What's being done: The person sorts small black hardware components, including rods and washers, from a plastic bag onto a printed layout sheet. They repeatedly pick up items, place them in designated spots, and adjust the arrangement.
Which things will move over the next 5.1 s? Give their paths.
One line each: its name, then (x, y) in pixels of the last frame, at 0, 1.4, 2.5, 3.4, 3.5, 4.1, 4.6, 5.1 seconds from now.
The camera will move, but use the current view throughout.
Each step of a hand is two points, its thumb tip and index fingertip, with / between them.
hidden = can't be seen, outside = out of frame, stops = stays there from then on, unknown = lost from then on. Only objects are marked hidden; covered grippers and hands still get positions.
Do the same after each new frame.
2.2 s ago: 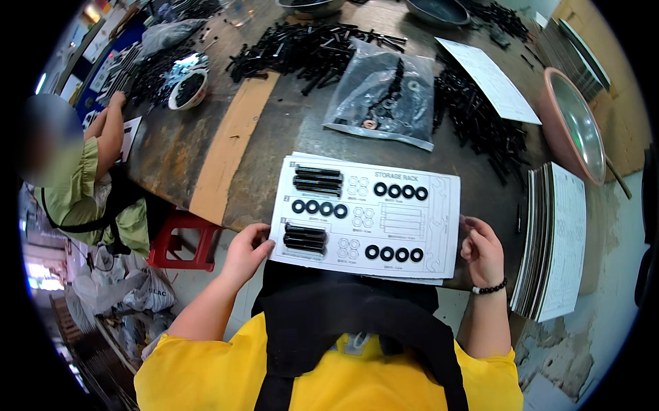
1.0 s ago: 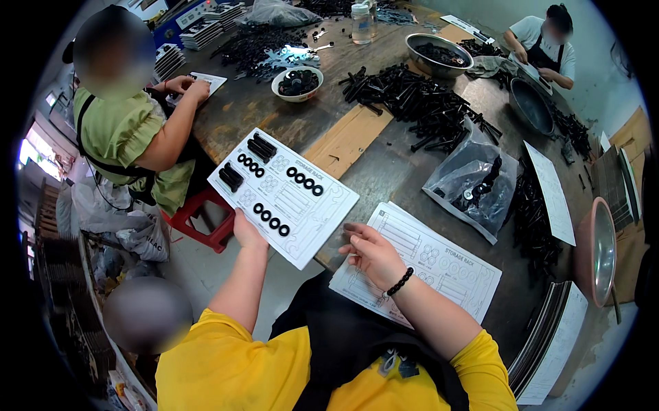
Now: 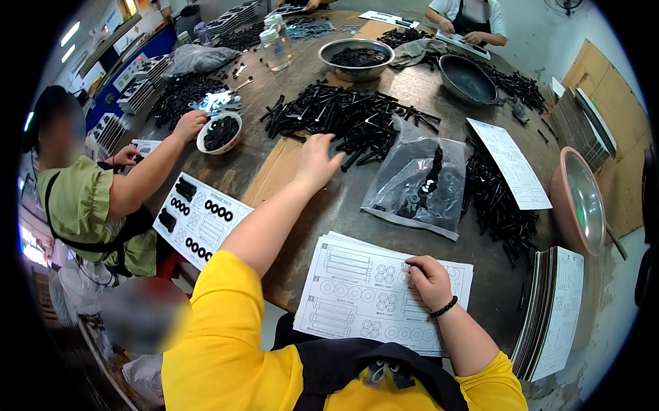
bunch of black bolts: hidden (368, 241) (363, 265) (349, 267) (350, 267) (350, 265) stops
left hand: (341, 154)/(331, 135) (364, 251)/(369, 233) (344, 261)/(353, 253) (334, 275)/(343, 249) (334, 270)/(343, 248) (337, 274)/(347, 248) (343, 273)/(352, 250) (333, 265)/(339, 235)
right hand: (411, 271)/(408, 265) (383, 250)/(378, 218) (363, 276)/(369, 262) (366, 290)/(370, 280) (366, 287)/(370, 278) (377, 263)/(377, 245) (426, 257)/(409, 235) (483, 274)/(488, 268)

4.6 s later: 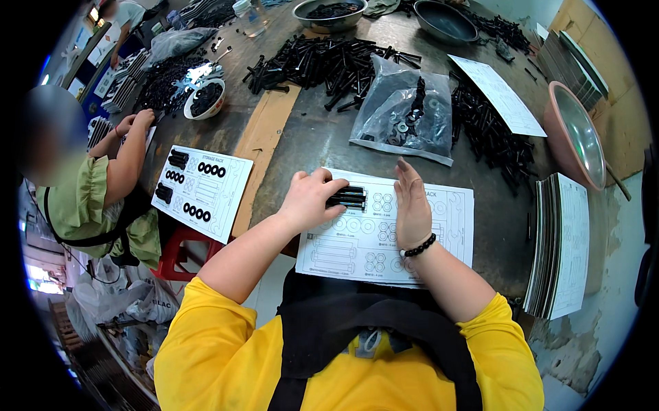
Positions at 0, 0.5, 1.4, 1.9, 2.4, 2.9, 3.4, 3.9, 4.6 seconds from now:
bunch of black bolts: hidden hidden (493, 189) (492, 205) (515, 214) (474, 222) (329, 251) (329, 250) (338, 254)
left hand: (339, 210)/(345, 185) (327, 202)/(329, 170) (490, 171)/(484, 156) (475, 167)/(473, 161) (488, 159)/(487, 157) (403, 176)/(406, 163) (314, 260)/(318, 241) (323, 260)/(328, 235) (329, 267)/(334, 241)
right hand: (419, 178)/(400, 161) (484, 201)/(488, 195) (492, 204)/(497, 199) (487, 214)/(494, 216) (505, 225)/(504, 224) (472, 227)/(472, 218) (341, 255)/(345, 246) (341, 266)/(344, 260) (355, 269)/(359, 263)

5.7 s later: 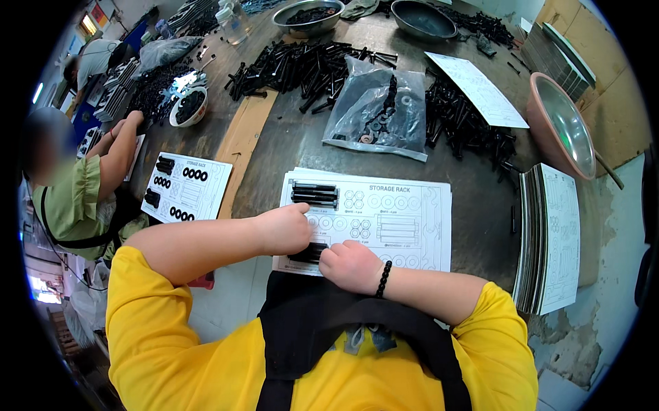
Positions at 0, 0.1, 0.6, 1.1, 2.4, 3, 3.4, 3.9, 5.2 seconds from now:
left hand: (290, 240)/(285, 240) (296, 232)/(296, 228) (365, 117)/(369, 105) (373, 115)/(374, 115) (380, 204)/(382, 196) (367, 205)/(381, 200) (357, 206)/(376, 201) (346, 207)/(362, 202) (371, 131)/(373, 127)
right hand: (332, 271)/(335, 269) (339, 256)/(342, 254) (389, 122)/(392, 121) (391, 117)/(392, 119) (404, 204)/(406, 197) (412, 212)/(403, 206) (413, 215)/(403, 205) (425, 214)/(418, 207) (385, 135)/(386, 135)

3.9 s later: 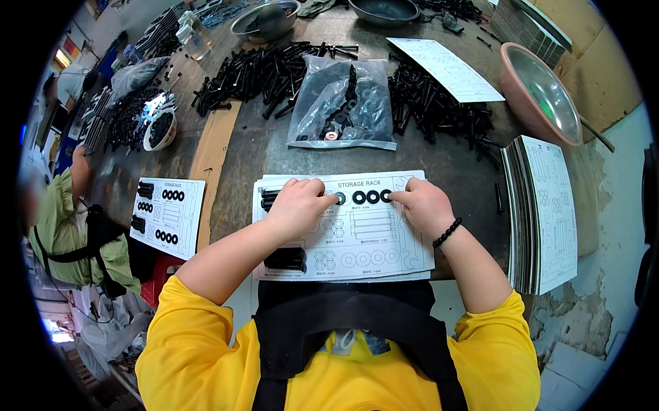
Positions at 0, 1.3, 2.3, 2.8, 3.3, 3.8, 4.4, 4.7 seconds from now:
set of black washers: hidden hidden (372, 243) (370, 254) stops
left hand: (318, 208)/(335, 200) (337, 126)/(339, 122) (351, 237)/(348, 230) (347, 262)/(357, 254) (332, 267)/(348, 261) (325, 204)/(336, 186) (332, 127)/(335, 119) (328, 122)/(328, 119)
right hand: (401, 204)/(393, 197) (351, 128)/(353, 128) (391, 244)/(390, 242) (392, 261)/(386, 253) (406, 262)/(399, 258) (399, 203)/(390, 196) (345, 125)/(350, 122) (348, 121)/(347, 121)

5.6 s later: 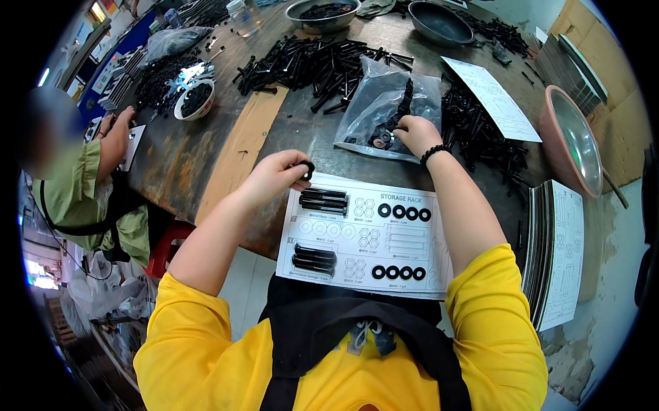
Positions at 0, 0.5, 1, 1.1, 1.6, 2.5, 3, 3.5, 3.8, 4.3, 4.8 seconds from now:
printed layout sheet: (368, 236) (368, 236) (368, 236) (368, 236) (368, 236) (372, 237) (371, 235) (283, 220) (241, 206) (206, 193) (200, 190)
set of black washers: (307, 170) (323, 223) (337, 225) (336, 225) (348, 226) (173, 180) stops
left hand: (306, 168)/(312, 166) (316, 230)/(316, 222) (301, 233)/(318, 227) (300, 232)/(319, 225) (313, 234)/(334, 229) (282, 226)/(294, 216) (279, 271)/(276, 256) (202, 234)/(206, 229) (174, 216)/(177, 212) (147, 202)/(144, 203) (287, 110)/(278, 97)
right hand: (395, 134)/(398, 128) (386, 140)/(389, 133) (343, 227)/(349, 221) (340, 232)/(347, 225) (365, 241)/(357, 234) (457, 248)/(454, 235) (474, 243)/(468, 233) (389, 222)/(378, 217) (321, 198)/(310, 195) (253, 193)/(248, 193) (377, 206)/(373, 201)

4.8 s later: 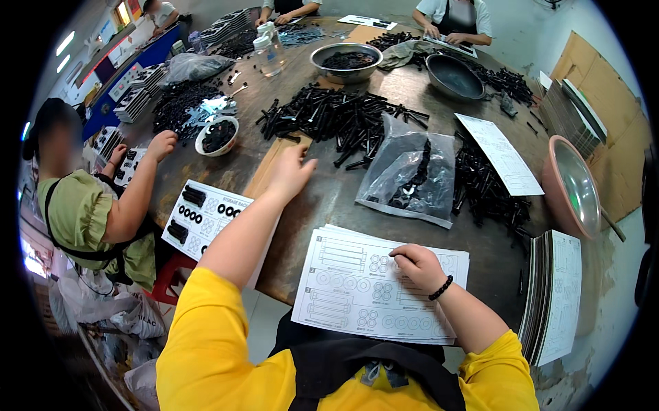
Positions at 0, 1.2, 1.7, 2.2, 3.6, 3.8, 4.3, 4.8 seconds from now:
bunch of black bolts: hidden (336, 160) (357, 239) (354, 257) (350, 255) (329, 252) (342, 255) (343, 254)
left hand: (312, 161)/(303, 147) (331, 173)/(324, 169) (352, 257)/(349, 247) (340, 260)/(338, 246) (332, 264)/(337, 246) (331, 249)/(331, 238) (335, 261)/(341, 241) (332, 267)/(339, 241)
right hand: (394, 260)/(390, 256) (397, 259)/(393, 255) (366, 257)/(360, 222) (380, 266)/(378, 257) (379, 259)/(380, 246) (338, 269)/(335, 255) (350, 272)/(356, 264) (353, 258)/(363, 239)

